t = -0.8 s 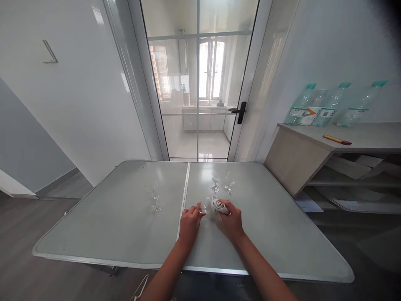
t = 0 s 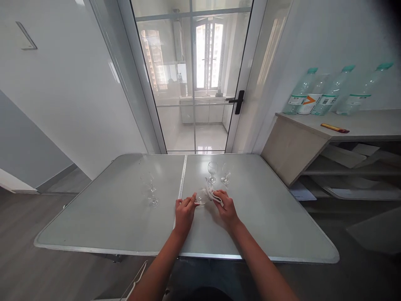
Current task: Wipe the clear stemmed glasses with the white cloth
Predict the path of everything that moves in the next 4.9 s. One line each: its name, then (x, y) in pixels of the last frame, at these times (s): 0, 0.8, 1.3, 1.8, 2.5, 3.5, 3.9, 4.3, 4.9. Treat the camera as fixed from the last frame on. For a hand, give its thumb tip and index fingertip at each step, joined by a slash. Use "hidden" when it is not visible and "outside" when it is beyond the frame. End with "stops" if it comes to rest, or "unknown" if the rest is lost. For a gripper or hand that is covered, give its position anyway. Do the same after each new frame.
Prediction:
white cloth: (214, 196) (216, 206) (209, 201) (209, 200) (214, 200) (199, 190) (203, 201) (199, 191) (201, 194)
clear stemmed glass: (202, 198) (212, 207) (207, 202) (207, 202) (208, 202) (199, 197) (198, 199) (198, 198) (198, 196)
left hand: (195, 202)/(197, 193) (205, 210)/(209, 203) (204, 208)/(205, 206) (205, 208)/(205, 207) (205, 209)/(205, 200) (201, 207)/(198, 216) (196, 203)/(197, 199) (194, 204)/(193, 212) (194, 201)/(196, 211)
right hand: (215, 198)/(211, 196) (217, 193)/(218, 195) (212, 193)/(211, 197) (212, 189)/(211, 191) (218, 187)/(220, 189) (200, 209)/(192, 205) (211, 194)/(201, 192) (191, 210)/(183, 203) (210, 195)/(202, 185)

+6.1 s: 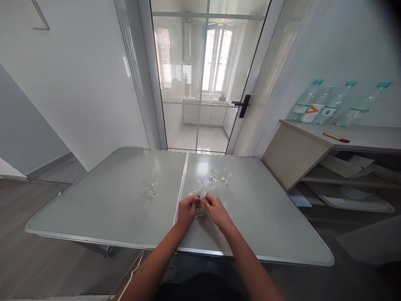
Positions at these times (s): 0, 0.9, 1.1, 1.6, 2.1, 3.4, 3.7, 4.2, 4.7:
white cloth: (203, 198) (200, 207) (199, 208) (198, 204) (201, 202) (214, 198) (222, 201) (210, 199) (220, 200)
clear stemmed glass: (200, 199) (195, 202) (196, 199) (194, 198) (196, 197) (201, 196) (201, 196) (204, 196) (230, 182)
left hand: (198, 200)/(199, 209) (194, 198)/(196, 187) (194, 199)/(197, 188) (192, 197)/(196, 187) (198, 200)/(195, 188) (200, 204)/(197, 189) (201, 202)/(194, 188) (205, 210)/(197, 189) (200, 199)/(196, 195)
right hand: (200, 198)/(196, 200) (199, 203)/(199, 208) (196, 206)/(194, 205) (192, 204)/(192, 208) (205, 205)/(202, 206) (209, 197)/(209, 201) (219, 200)/(216, 200) (211, 198)/(208, 199) (229, 186)/(228, 188)

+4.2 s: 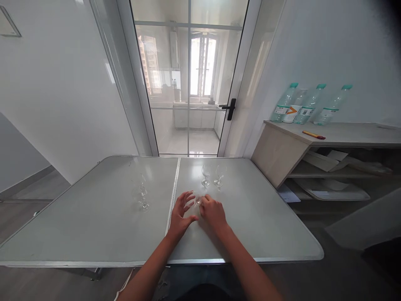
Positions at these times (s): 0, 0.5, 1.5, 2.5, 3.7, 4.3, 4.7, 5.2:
white cloth: (203, 203) (213, 203) (231, 203) (211, 198) (200, 201) (205, 204) (204, 207) (207, 187)
clear stemmed glass: (195, 201) (221, 185) (223, 188) stops
clear stemmed glass: (143, 199) (143, 199) (143, 199) (195, 198) (198, 203) (202, 205) (202, 209) (200, 194)
left hand: (197, 216)/(188, 194) (192, 205)/(189, 201) (144, 209)/(132, 207) (192, 203)/(191, 196) (195, 210)/(195, 203) (196, 210)/(198, 201) (197, 212)/(194, 222) (192, 203)/(192, 196)
right hand: (204, 203)/(201, 204) (222, 188)/(220, 190) (228, 200)/(232, 198) (223, 190)/(219, 196) (201, 206)/(197, 193) (209, 194)/(204, 188) (207, 198)/(199, 197) (214, 182)/(211, 178)

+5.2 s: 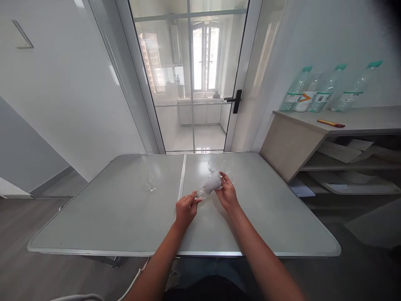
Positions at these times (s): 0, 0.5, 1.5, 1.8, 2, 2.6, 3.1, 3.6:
white cloth: (213, 182) (209, 179) (209, 188) (203, 191) (193, 189) (211, 185) (197, 198) (196, 203)
clear stemmed glass: (206, 189) (192, 187) (207, 198) (196, 189) (192, 191) (204, 187) (191, 193) (187, 192)
left hand: (198, 198)/(198, 191) (190, 197)/(189, 191) (203, 205)/(203, 202) (194, 195)/(193, 198) (191, 196)/(191, 197) (200, 200)/(200, 201) (191, 194)/(194, 202) (188, 191)/(188, 189)
right hand: (219, 177)/(217, 173) (222, 179)/(217, 180) (210, 185)/(208, 185) (206, 186)/(204, 188) (195, 200)/(192, 201) (218, 180)/(211, 181) (195, 198)/(197, 196) (195, 199)/(197, 197)

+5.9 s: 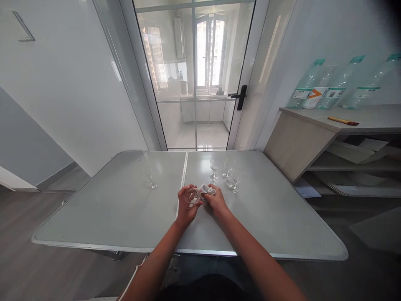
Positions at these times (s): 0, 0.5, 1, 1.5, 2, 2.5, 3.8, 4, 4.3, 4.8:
white cloth: (207, 191) (207, 191) (204, 192) (205, 192) (195, 211) (200, 208) (199, 195) (199, 198) (195, 203) (208, 197)
clear stemmed glass: (194, 196) (194, 197) (183, 189) (186, 187) (216, 179) stops
clear stemmed glass: (152, 180) (152, 180) (152, 180) (152, 180) (152, 180) (152, 180) (182, 195) stops
left hand: (201, 203)/(189, 190) (201, 203)/(189, 189) (188, 191)/(174, 183) (190, 188)/(180, 179) (220, 186)/(213, 172) (188, 184)/(182, 176) (194, 199)/(187, 191) (191, 196)/(185, 193) (189, 197)/(183, 194) (186, 194)/(186, 187)
right hand: (200, 194)/(205, 193) (199, 195)/(205, 195) (199, 195)/(202, 195) (204, 194)/(200, 190) (196, 218)/(190, 213) (198, 209)/(194, 196) (200, 191)/(200, 185) (206, 190)/(208, 194) (211, 185)/(206, 193) (214, 186)/(214, 190)

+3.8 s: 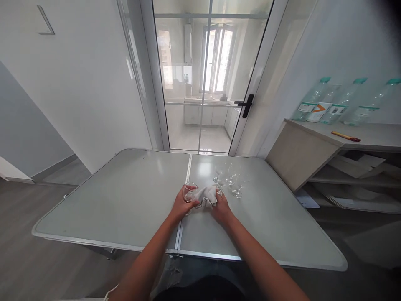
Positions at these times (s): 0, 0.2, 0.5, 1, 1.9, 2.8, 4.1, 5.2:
white cloth: (205, 197) (206, 200) (202, 205) (215, 200) (208, 204) (212, 219) (219, 211) (214, 203)
clear stemmed glass: (190, 196) (188, 198) (188, 198) (190, 197) (204, 205) (208, 220) (212, 211) (217, 214)
left hand: (201, 201)/(193, 192) (198, 198)/(191, 194) (196, 198)/(190, 195) (194, 195)/(192, 188) (207, 214)/(207, 200) (205, 209)/(205, 228) (211, 222)/(208, 205) (217, 218)/(218, 217)
right hand: (206, 194)/(206, 187) (212, 193)/(213, 197) (220, 188)/(213, 196) (222, 189)/(221, 193) (214, 205)/(211, 201) (220, 221)/(219, 226) (222, 196)/(225, 199) (221, 198)/(211, 200)

